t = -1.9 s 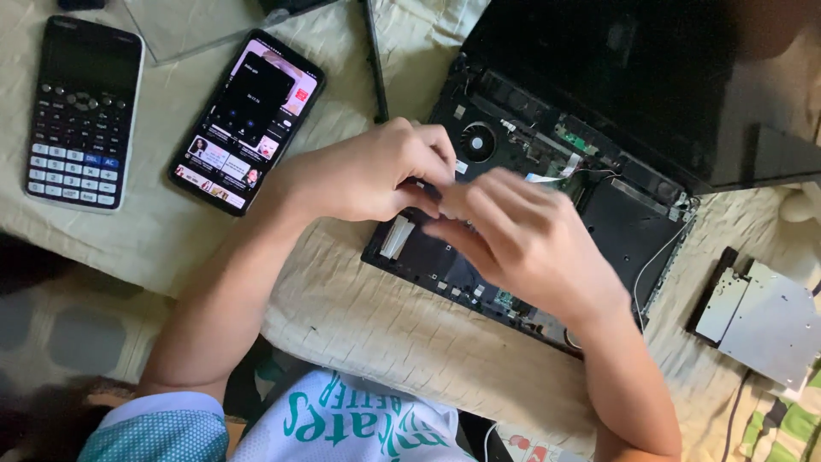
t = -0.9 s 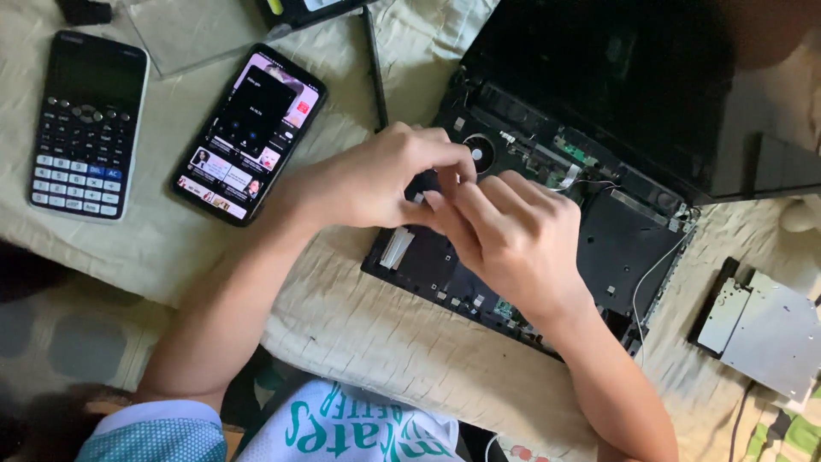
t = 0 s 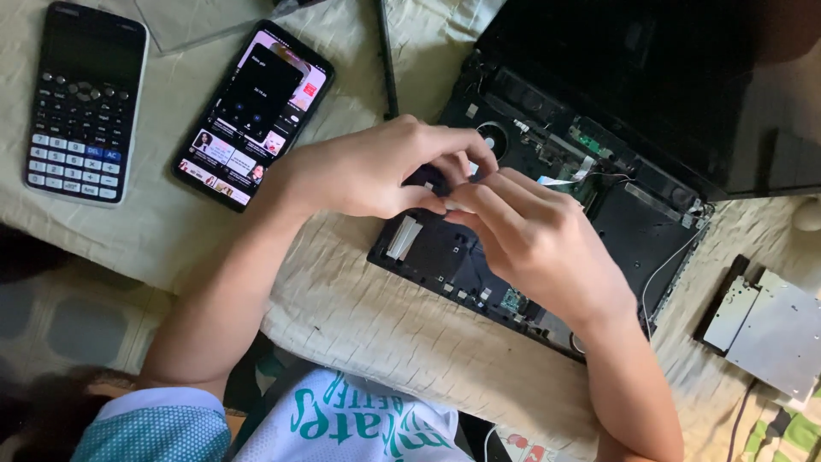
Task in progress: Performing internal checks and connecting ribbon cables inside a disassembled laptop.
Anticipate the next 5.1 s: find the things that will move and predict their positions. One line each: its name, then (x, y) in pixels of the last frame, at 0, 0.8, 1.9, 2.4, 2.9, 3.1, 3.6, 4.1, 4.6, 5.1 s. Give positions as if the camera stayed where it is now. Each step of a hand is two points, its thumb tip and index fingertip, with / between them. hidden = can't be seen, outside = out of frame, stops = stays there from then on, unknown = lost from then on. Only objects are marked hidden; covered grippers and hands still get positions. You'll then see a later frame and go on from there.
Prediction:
small piece of white tape: (454, 205) (443, 201) (459, 198) (468, 203) (467, 207) (466, 206) (484, 202) (464, 209) hidden hidden
left hand: (450, 213)/(489, 182) (457, 227)/(477, 181) (425, 81)/(455, 76) (461, 211)/(490, 195) (458, 214)/(475, 207) (457, 217)/(472, 207) (458, 213)/(468, 204) (457, 227)/(478, 215) (461, 226)/(462, 221) (460, 227)/(461, 222)
right hand: (459, 203)/(465, 209) (440, 198)/(474, 211) (459, 192)/(516, 238) (479, 199)/(504, 215) (472, 200)/(501, 216) (471, 200)/(502, 219) (465, 199)/(507, 226) (468, 213)/(467, 198) (455, 210)/(478, 230) (476, 218)/(477, 204)

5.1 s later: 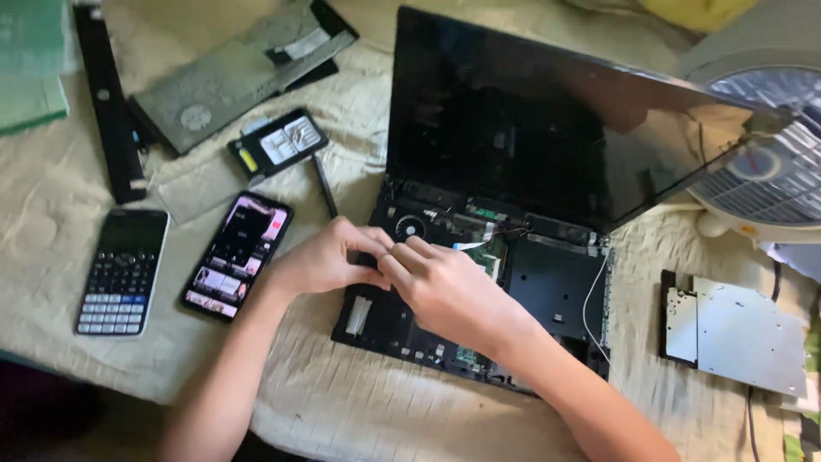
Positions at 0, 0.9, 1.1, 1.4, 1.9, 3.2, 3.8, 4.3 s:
small piece of white tape: hidden hidden hidden hidden hidden hidden (385, 262) (393, 245)
left hand: (394, 290)/(391, 285) (394, 292)/(374, 285) (393, 286)/(391, 286) (398, 296)/(403, 275) (400, 273)/(365, 263) (397, 285)/(396, 282) (392, 283)/(384, 280) (394, 258)/(394, 252)
right hand: (389, 273)/(388, 264) (377, 279)/(394, 273) (384, 268)/(403, 264) (395, 276)/(395, 274) (382, 257)/(391, 234) (362, 277)/(374, 279) (382, 263)/(386, 262) (393, 245)/(388, 247)

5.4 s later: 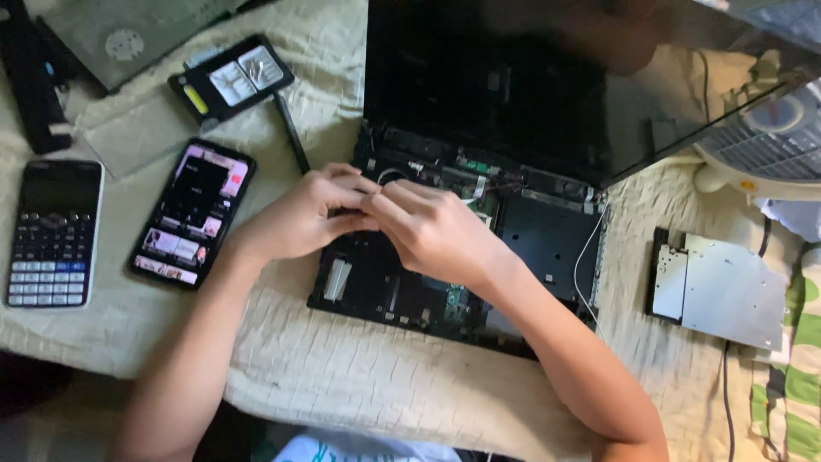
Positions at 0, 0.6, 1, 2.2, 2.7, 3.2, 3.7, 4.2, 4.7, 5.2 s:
left hand: (378, 221)/(384, 223) (379, 222)/(384, 222) (389, 223)/(386, 220) (395, 216)/(380, 226) (393, 226)/(364, 233) (384, 226)/(371, 224) (386, 235)/(385, 222) (391, 226)/(397, 211) (389, 224)/(392, 214) (386, 231)/(391, 216)
right hand: (371, 210)/(367, 212) (366, 208)/(391, 211) (378, 211)/(387, 221) (375, 205)/(381, 212) (365, 210)/(375, 217) (354, 220)/(382, 204) (355, 227)/(368, 219) (366, 221)/(382, 189) (369, 221)/(378, 218) (370, 228)/(370, 212)

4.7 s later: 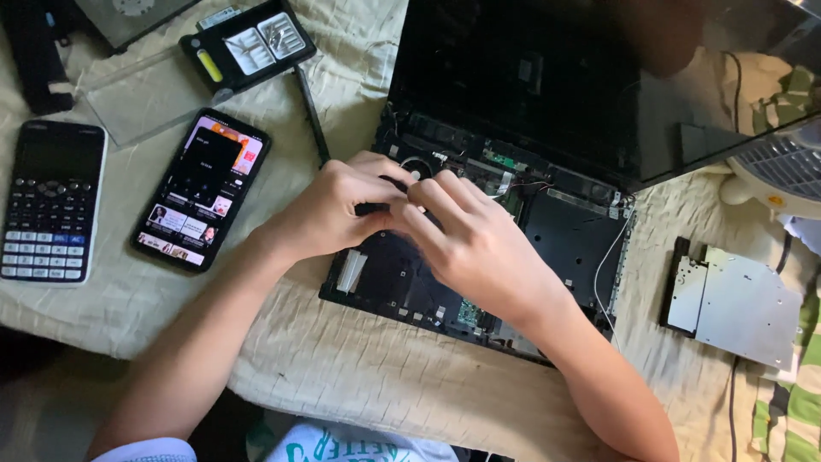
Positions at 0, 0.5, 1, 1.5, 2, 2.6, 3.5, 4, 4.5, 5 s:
small piece of white tape: hidden hidden hidden (404, 209) (428, 207) (436, 230) (439, 242) (435, 243) (430, 243) (426, 244)
left hand: (412, 219)/(415, 208) (409, 227)/(413, 210) (400, 215)/(417, 213) (407, 220)/(407, 213) (412, 217)/(419, 212) (428, 239)/(438, 243) (436, 254)/(426, 245) (445, 255)/(428, 259) (451, 258)/(428, 251) (449, 253)/(410, 239)
right hand: (395, 216)/(405, 213) (394, 223)/(396, 207) (428, 204)/(398, 207) (410, 205)/(412, 212) (416, 211)/(421, 204) (434, 228)/(437, 235) (431, 242)/(443, 224) (428, 246)/(434, 255) (469, 243)/(444, 257) (413, 250)/(438, 238)

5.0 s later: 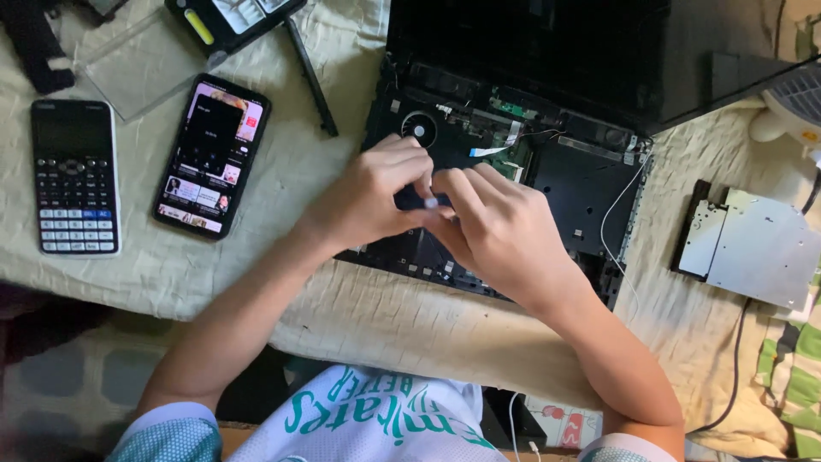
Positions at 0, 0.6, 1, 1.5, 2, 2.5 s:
left hand: (455, 210)/(416, 198) (431, 187)/(445, 186) (441, 212)/(441, 196) (450, 215)/(434, 200) (445, 199)/(443, 185) (455, 209)/(449, 197)
right hand: (417, 209)/(443, 196) (479, 198)/(438, 204) (434, 213)/(424, 197) (444, 225)/(446, 214) (457, 193)/(469, 213) (438, 204)/(464, 220)

